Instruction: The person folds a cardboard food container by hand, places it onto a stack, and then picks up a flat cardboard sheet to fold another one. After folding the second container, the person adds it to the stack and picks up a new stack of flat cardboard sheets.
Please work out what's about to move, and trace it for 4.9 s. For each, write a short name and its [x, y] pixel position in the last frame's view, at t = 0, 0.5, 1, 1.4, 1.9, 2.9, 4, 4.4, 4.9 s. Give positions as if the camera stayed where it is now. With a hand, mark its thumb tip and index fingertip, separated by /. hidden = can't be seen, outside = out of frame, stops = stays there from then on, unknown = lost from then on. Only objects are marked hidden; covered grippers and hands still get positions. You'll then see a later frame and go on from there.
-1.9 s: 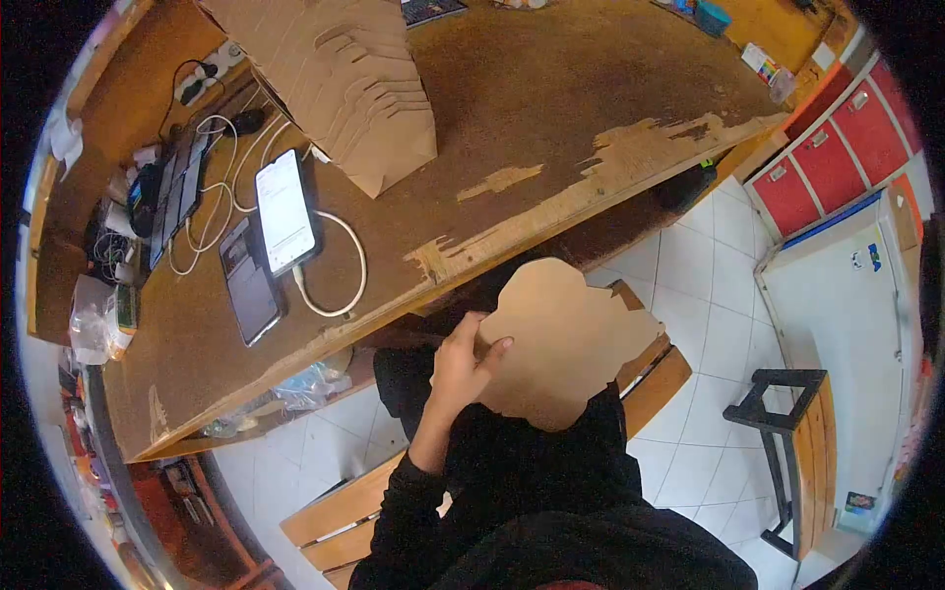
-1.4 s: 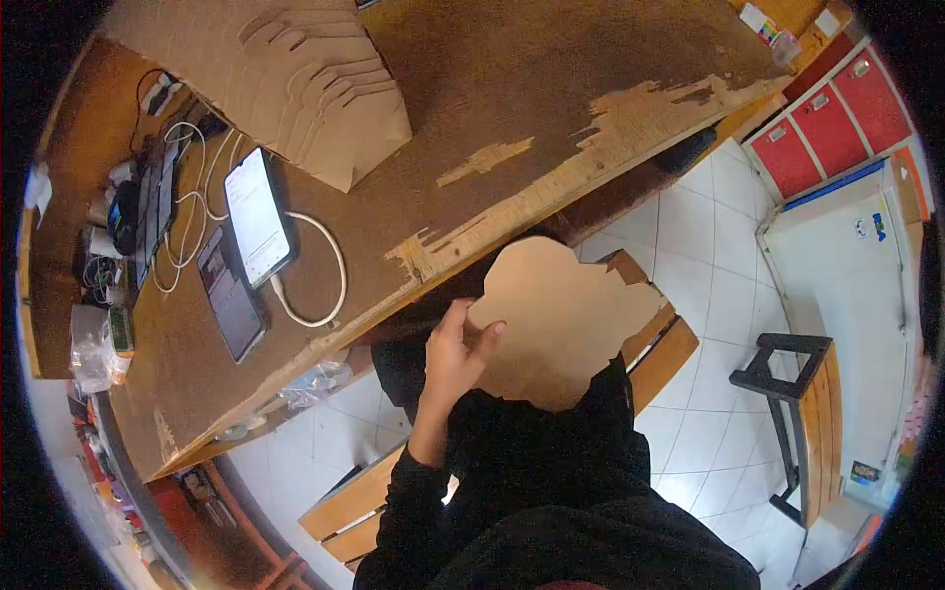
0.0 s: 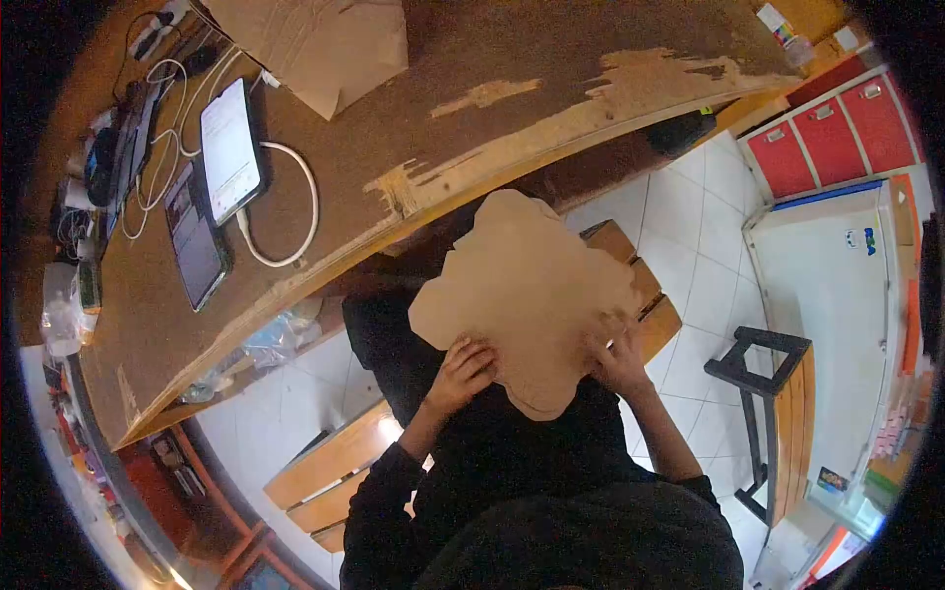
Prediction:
stack of flat brown cardboard sheets: [526, 302] [532, 291] [559, 287] [551, 296] [545, 289] [533, 309] [532, 315] [601, 272] [499, 169]
left hand: [488, 373]/[492, 367] [448, 262]/[435, 247] [490, 300]/[477, 269] [477, 319]/[456, 287] [501, 267]/[477, 229] [479, 270]/[484, 265] [502, 299]/[524, 271] [523, 300]/[534, 258] [293, 292]/[267, 226]
right hand: [580, 358]/[587, 333] [615, 229]/[619, 208] [641, 282]/[644, 256] [620, 292]/[635, 258] [610, 264]/[628, 225] [560, 268]/[555, 251] [556, 289]/[542, 258] [659, 255]/[727, 241] [619, 141]/[627, 110]

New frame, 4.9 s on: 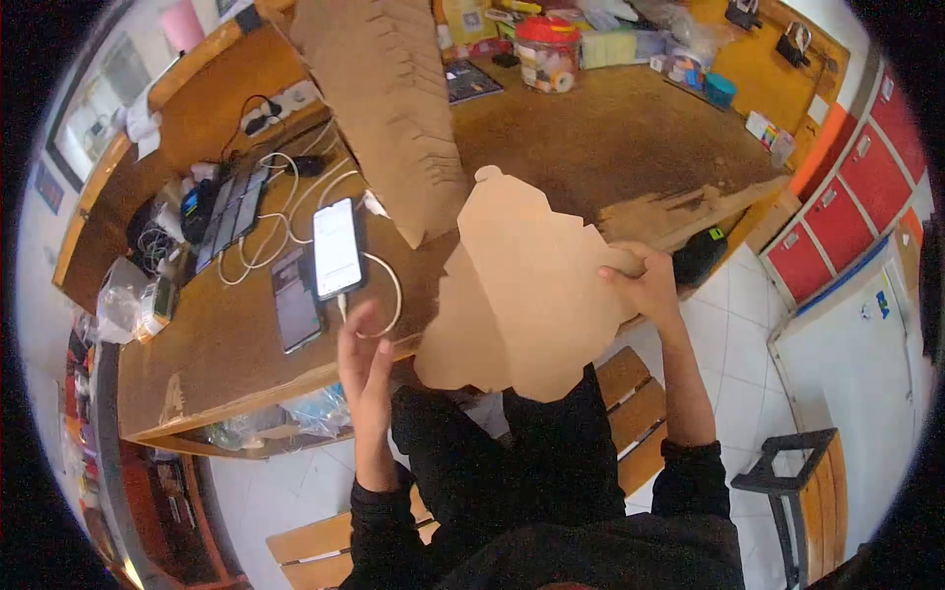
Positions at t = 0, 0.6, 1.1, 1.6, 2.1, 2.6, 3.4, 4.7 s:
stack of flat brown cardboard sheets: [524, 295] [551, 255] [565, 261] [573, 287] [575, 289] [574, 293] [585, 230] [591, 252]
left hand: [389, 342]/[377, 303] [523, 222]/[510, 171] [528, 227]/[515, 184] [519, 245]/[525, 234] [533, 266]/[546, 226] [530, 269]/[534, 235] [529, 203]/[524, 163] [554, 224]/[581, 195]
right hand: [604, 273]/[611, 250] [604, 219]/[607, 172] [599, 219]/[596, 188] [614, 224]/[616, 214] [605, 233]/[597, 222] [611, 236]/[600, 220] [619, 206]/[630, 172] [637, 221]/[635, 214]

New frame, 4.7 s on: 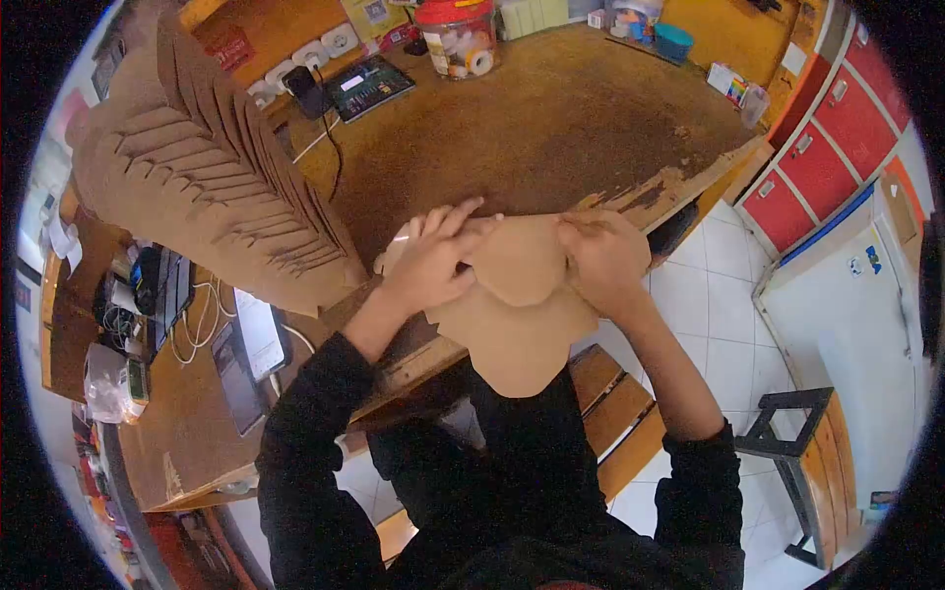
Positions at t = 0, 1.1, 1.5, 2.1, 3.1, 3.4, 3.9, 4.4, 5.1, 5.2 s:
stack of flat brown cardboard sheets: [517, 295] [498, 257] [500, 251] [508, 269] [509, 302] [510, 281] [516, 313] [512, 267] [504, 300] [494, 314]
left hand: [469, 266]/[496, 224] [448, 259]/[441, 215] [448, 208]/[432, 156] [470, 233]/[453, 187] [459, 265]/[464, 250] [474, 224]/[467, 210] [477, 290]/[478, 241] [436, 290]/[429, 285] [381, 374]/[412, 328] [388, 373]/[415, 330]
right hand: [572, 246]/[568, 238] [537, 202]/[540, 156] [537, 204]/[545, 160] [535, 212]/[535, 164] [560, 248]/[551, 230] [537, 219]/[547, 203] [564, 247]/[530, 230] [607, 212]/[679, 162] [661, 342]/[666, 261] [651, 368]/[666, 264]

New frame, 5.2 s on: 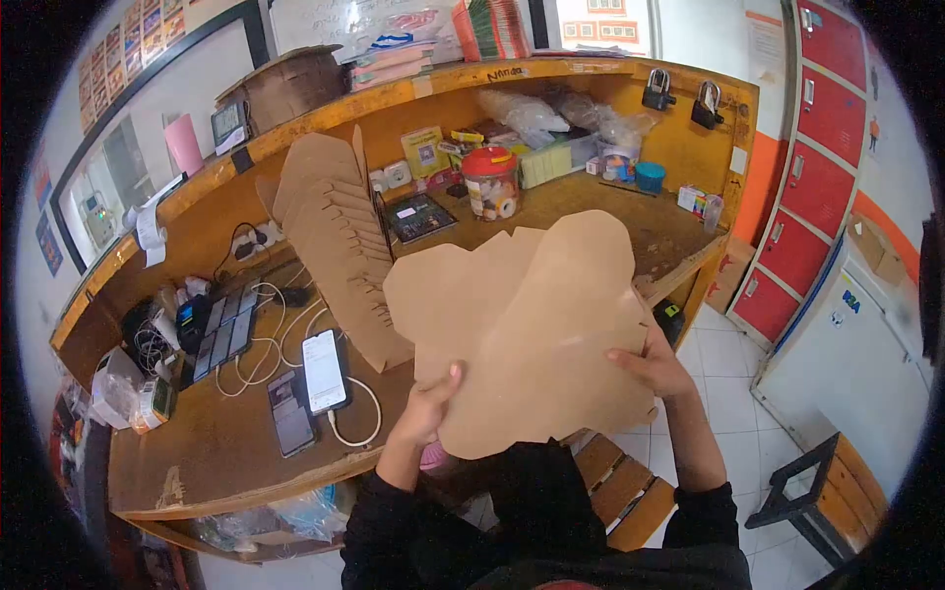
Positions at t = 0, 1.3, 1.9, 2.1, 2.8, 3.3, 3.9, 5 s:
stack of flat brown cardboard sheets: [524, 332] [541, 332] [556, 333] [561, 337] [577, 344] [565, 394] [525, 415] [514, 415]
left hand: [461, 367]/[472, 357] [489, 386]/[474, 358] [497, 365]/[458, 338] [494, 379]/[468, 353] [521, 446]/[521, 401] [513, 406]/[490, 352] [489, 353]/[502, 359] [480, 413]/[499, 408]
right hand: [613, 354]/[614, 301] [609, 390]/[616, 352] [605, 391]/[615, 363] [586, 406]/[589, 376] [532, 461]/[560, 396] [575, 434]/[578, 390] [546, 443]/[545, 402] [532, 435]/[556, 368]

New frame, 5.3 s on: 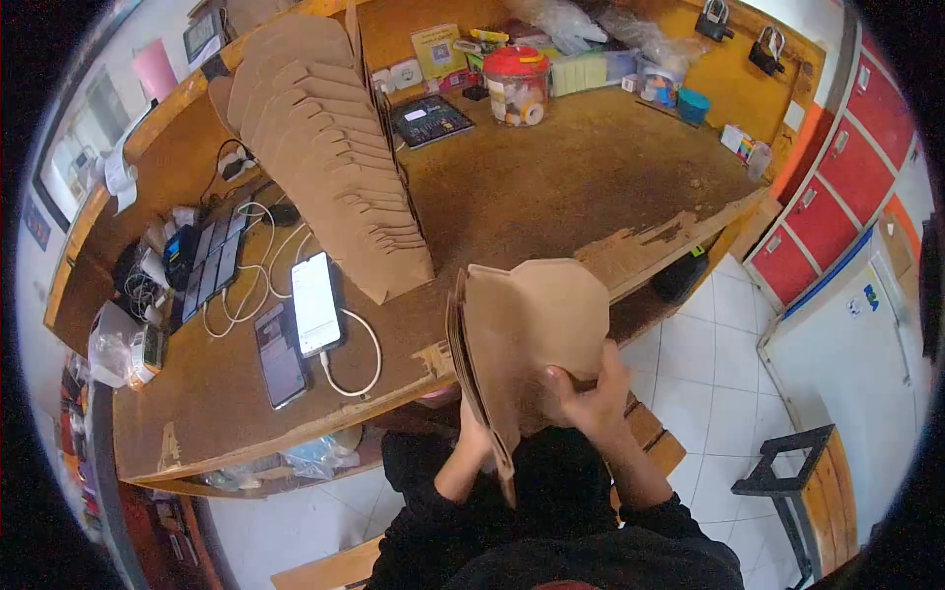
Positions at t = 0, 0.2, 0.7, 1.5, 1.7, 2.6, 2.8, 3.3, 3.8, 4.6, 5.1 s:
stack of flat brown cardboard sheets: [524, 354] [508, 358] [603, 318] [621, 332] [609, 320] [513, 369] [510, 350] [502, 370] [495, 369] [515, 400] [450, 398]
left hand: [492, 363]/[509, 345] [488, 367]/[494, 349] [508, 346]/[527, 362] [500, 350]/[513, 360] [559, 391]/[533, 335] [423, 394]/[422, 358] [408, 379]/[404, 346] [373, 397]/[393, 370] [374, 401]/[390, 371] [411, 398]/[405, 358] [305, 372]/[334, 367]
right hand: [551, 372]/[584, 337] [536, 399]/[564, 365] [594, 372]/[628, 327] [590, 392]/[639, 356] [585, 389]/[642, 336] [611, 346]/[611, 320] [613, 350]/[617, 326] [610, 361]/[609, 328] [615, 369]/[605, 350] [636, 383]/[637, 355] [555, 417]/[563, 392]

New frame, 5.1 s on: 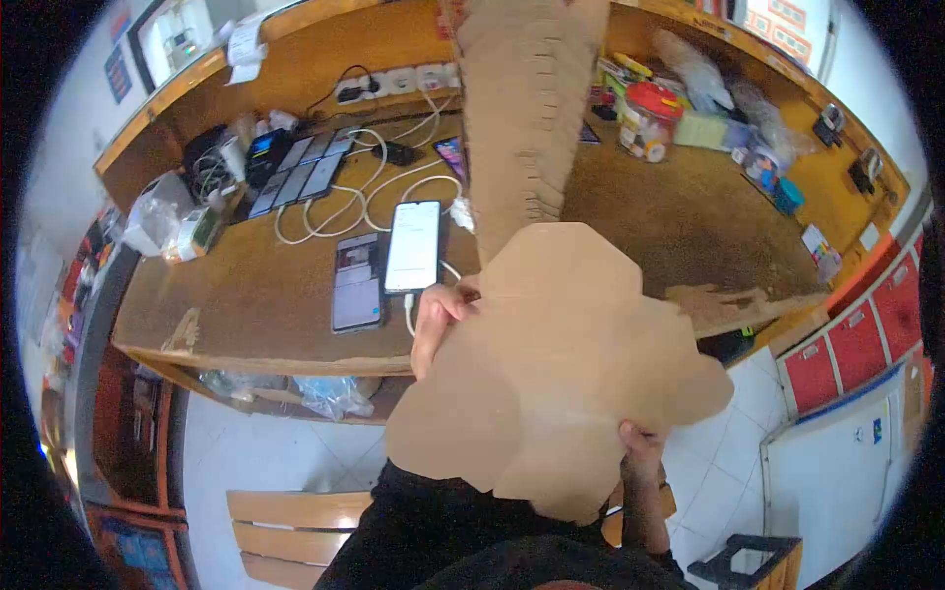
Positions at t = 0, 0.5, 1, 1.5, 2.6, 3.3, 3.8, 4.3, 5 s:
stack of flat brown cardboard sheets: [554, 376] [462, 423] [494, 407] [580, 394] [583, 371] [641, 378] [651, 381] [607, 374] [566, 419]
left hand: [436, 303]/[470, 309] [379, 262]/[404, 277] [455, 215]/[484, 246] [537, 217]/[580, 268] [526, 236]/[532, 280] [583, 320]/[603, 293] [581, 338]/[597, 327] [493, 260]/[545, 275] [522, 253]/[551, 264]
right hand: [620, 426]/[631, 406] [575, 455]/[584, 449] [589, 401]/[526, 415] [580, 403]/[540, 405] [663, 426]/[626, 410] [717, 428]/[711, 416] [739, 425]/[730, 399] [657, 435]/[660, 424] [643, 459]/[650, 460]

